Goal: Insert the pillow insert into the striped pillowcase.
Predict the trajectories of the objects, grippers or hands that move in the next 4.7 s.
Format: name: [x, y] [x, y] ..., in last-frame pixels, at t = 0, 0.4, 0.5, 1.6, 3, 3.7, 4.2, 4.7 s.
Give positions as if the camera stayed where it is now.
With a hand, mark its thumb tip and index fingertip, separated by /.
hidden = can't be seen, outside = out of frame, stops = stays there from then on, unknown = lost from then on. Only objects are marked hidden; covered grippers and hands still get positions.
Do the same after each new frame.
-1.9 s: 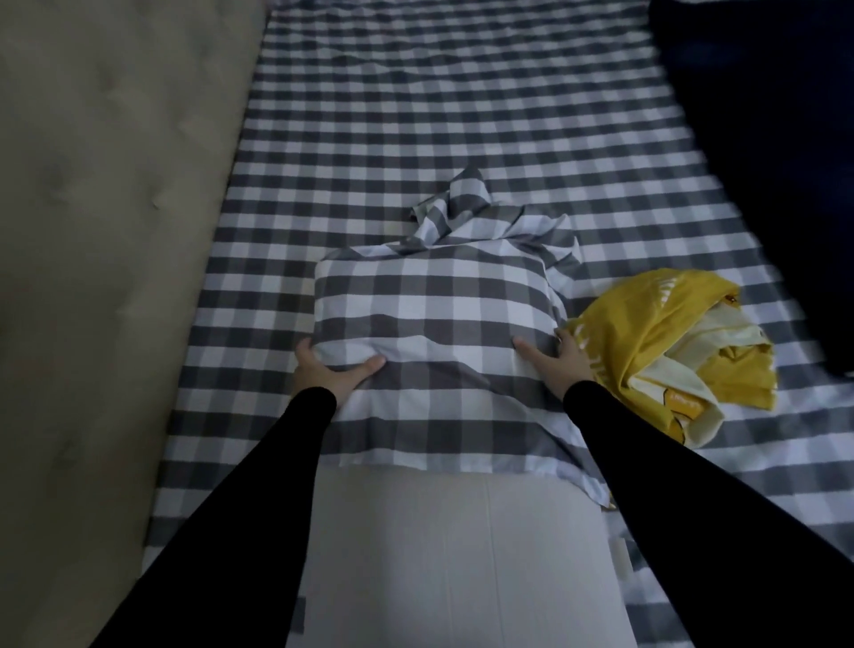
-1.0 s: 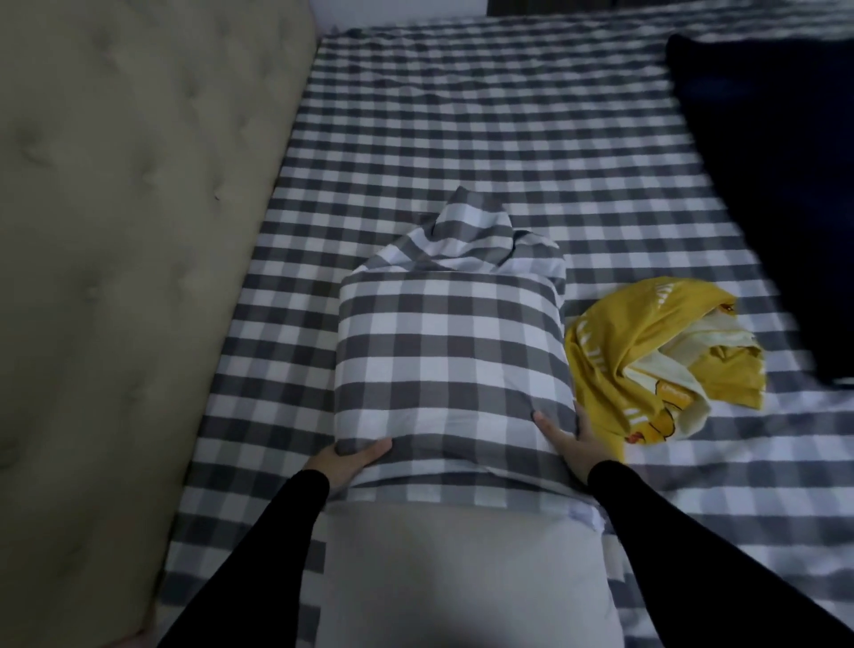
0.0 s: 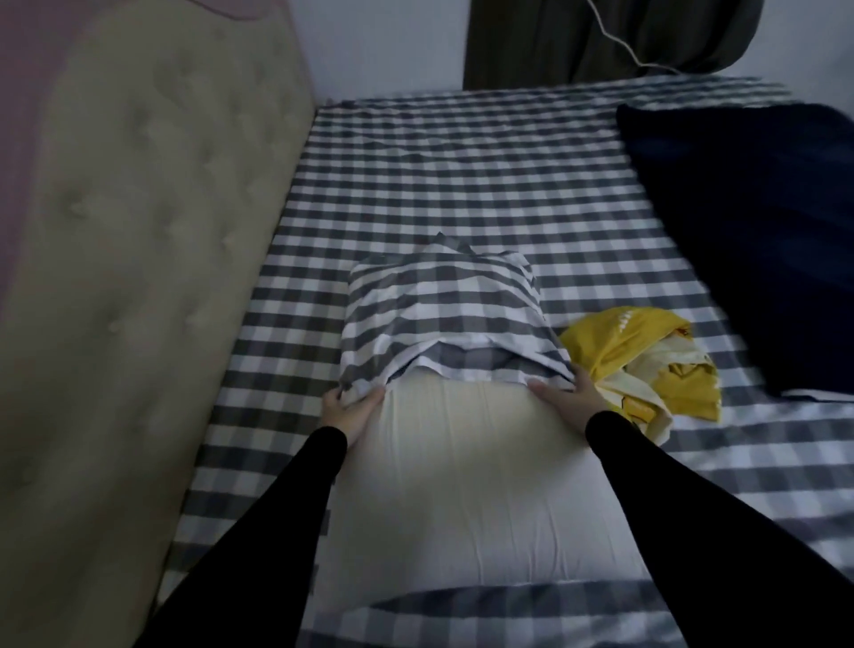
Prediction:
white pillow insert: [474, 468] [475, 479] [472, 473] [480, 570] outside [519, 486] [556, 370] [510, 189]
gray and white checkered pillowcase: [450, 318] [451, 327] [451, 320] [458, 393] [460, 441] [493, 383] [531, 505] [515, 408]
left hand: [384, 387]/[345, 389] [378, 400]/[343, 395] [363, 394]/[346, 393] [371, 480]/[367, 489] [410, 525]/[343, 512] [328, 423]/[354, 427] [200, 357]/[280, 314] [358, 132]/[195, 121]
right hand: [528, 381]/[565, 365] [564, 394]/[573, 403] [567, 385]/[573, 396] [573, 464]/[588, 498] [550, 495]/[588, 474] [703, 381]/[670, 409] outside/[736, 263] [758, 73]/[716, 114]

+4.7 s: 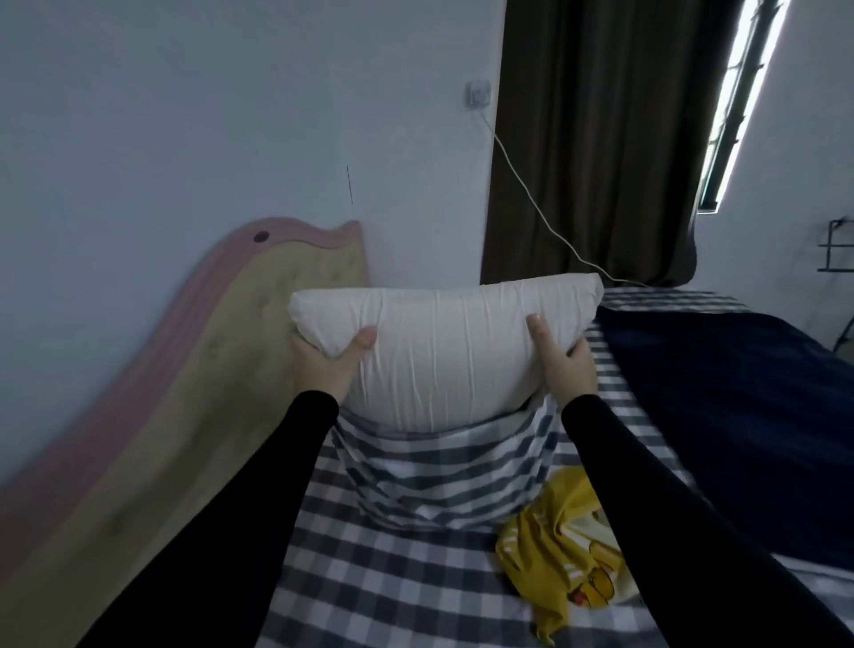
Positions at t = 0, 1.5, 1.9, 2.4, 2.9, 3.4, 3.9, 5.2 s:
white pillow insert: [444, 355] [458, 335] [466, 298] [469, 291] [449, 293] [340, 302] [369, 312] [355, 283]
gray and white checkered pillowcase: [444, 474] [466, 443] [469, 417] [472, 406] [475, 395] [467, 393] [483, 404] [439, 385]
left hand: [376, 330]/[312, 320] [422, 411]/[386, 404] [409, 330]/[376, 355] [429, 348]/[386, 331] [425, 280]/[375, 302] [493, 268]/[452, 292] [532, 312]/[505, 323] [337, 296]/[317, 314]
right hand: [535, 318]/[554, 328] [531, 399]/[559, 392] [556, 329]/[554, 323] [559, 319]/[570, 320] [566, 300]/[570, 305] [523, 281]/[540, 292] [572, 298]/[577, 302] [401, 320]/[433, 292]

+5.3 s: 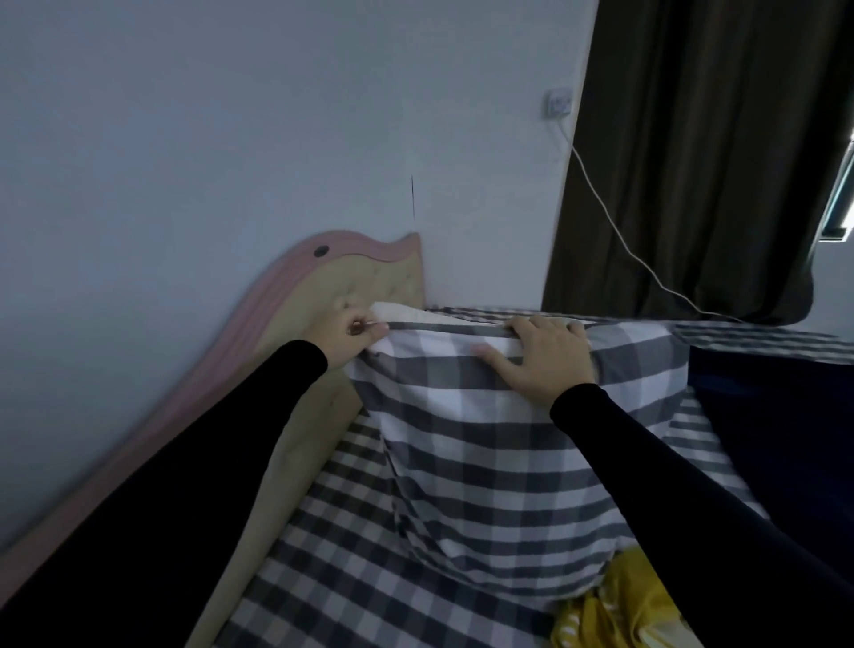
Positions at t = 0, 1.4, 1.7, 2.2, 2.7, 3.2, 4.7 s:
gray and white checkered pillowcase: [507, 454] [513, 444] [505, 455] [509, 462] [544, 448] [542, 445] [523, 446]
left hand: [389, 327]/[371, 341] [414, 313]/[416, 314] [391, 308]/[390, 316] [407, 345]/[387, 317] [446, 352]/[446, 326] [421, 292]/[438, 306] [530, 332]/[494, 319]
right hand: [476, 346]/[511, 333] [456, 281]/[474, 276] [421, 330]/[432, 340] [421, 305]/[426, 320] [502, 294]/[508, 310] [454, 289]/[478, 310] [677, 346]/[684, 344]

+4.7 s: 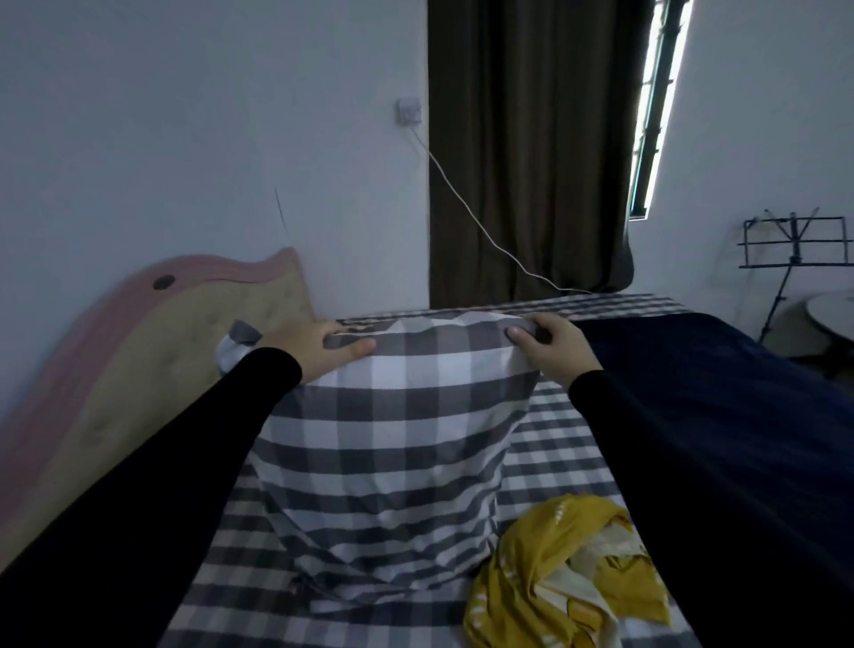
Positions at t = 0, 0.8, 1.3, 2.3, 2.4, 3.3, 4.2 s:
gray and white checkered pillowcase: [390, 454] [375, 426] [381, 451] [384, 451] [374, 448] [384, 439] [360, 453]
left hand: [375, 342]/[348, 332] [301, 262]/[269, 282] [297, 336]/[274, 334] [384, 400]/[381, 334] [371, 390]/[360, 331] [270, 364]/[244, 374] [212, 302]/[186, 314]
right hand: [507, 331]/[516, 328] [473, 249]/[484, 247] [493, 295]/[507, 307] [454, 351]/[473, 327] [466, 342]/[484, 332] [484, 328]/[479, 345] [439, 302]/[475, 286]

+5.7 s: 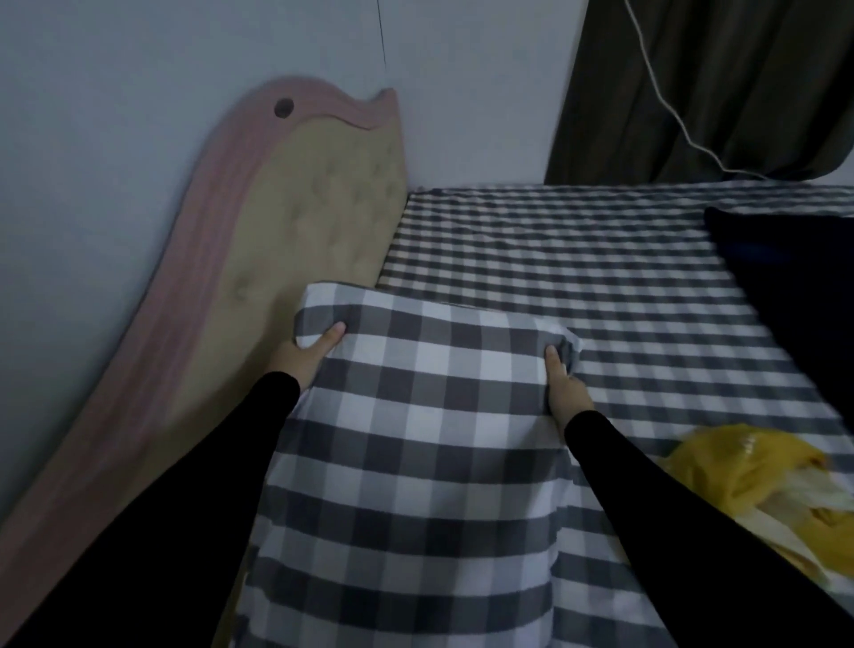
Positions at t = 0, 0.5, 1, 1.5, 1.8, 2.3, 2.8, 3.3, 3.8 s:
left hand: [347, 323]/[325, 331] [372, 330]/[353, 350] [357, 340]/[338, 352] [387, 370]/[362, 358] [418, 351]/[399, 331] [397, 339]/[361, 341] [352, 366]/[346, 385] [400, 406]/[375, 378] [331, 447]/[324, 460]
right hand: [547, 350]/[548, 383] [516, 353]/[523, 379] [490, 355]/[514, 365] [444, 368]/[465, 354] [449, 352]/[463, 340] [463, 351]/[501, 352] [490, 377]/[509, 389] [419, 411]/[436, 388] [474, 458]/[503, 455]

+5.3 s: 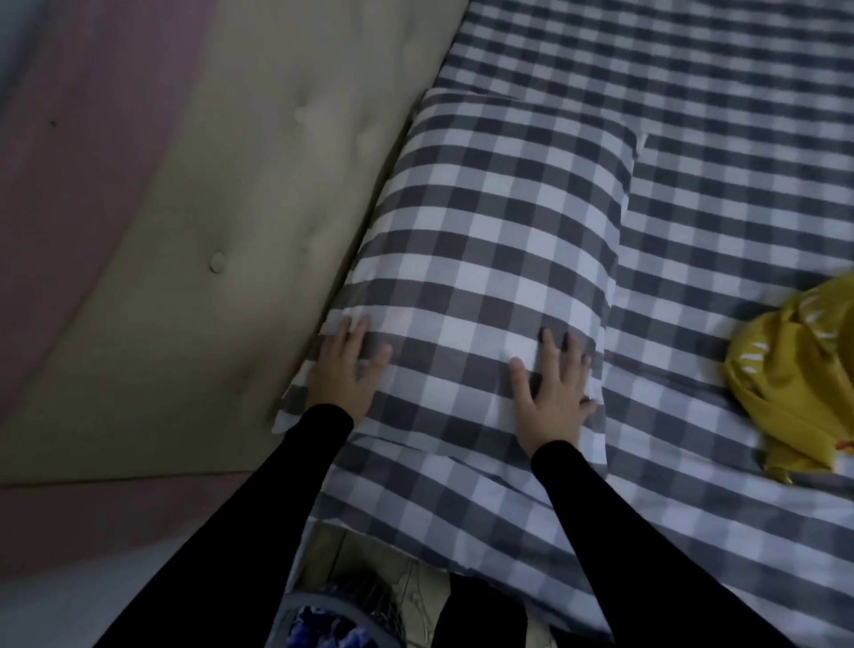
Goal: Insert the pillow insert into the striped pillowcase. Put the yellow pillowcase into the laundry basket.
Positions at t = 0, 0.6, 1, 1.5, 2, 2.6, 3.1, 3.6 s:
left hand: [385, 348]/[359, 313] [348, 376]/[304, 401] [356, 366]/[310, 413] [327, 380]/[311, 418] [310, 349]/[319, 366] [401, 347]/[358, 319] [409, 326]/[377, 305] [658, 339]/[647, 323]
right hand: [514, 359]/[546, 330] [566, 401]/[592, 407] [574, 396]/[587, 409] [584, 392]/[583, 407] [531, 372]/[580, 364] [514, 361]/[564, 333] [536, 362]/[574, 334] [807, 418]/[819, 400]

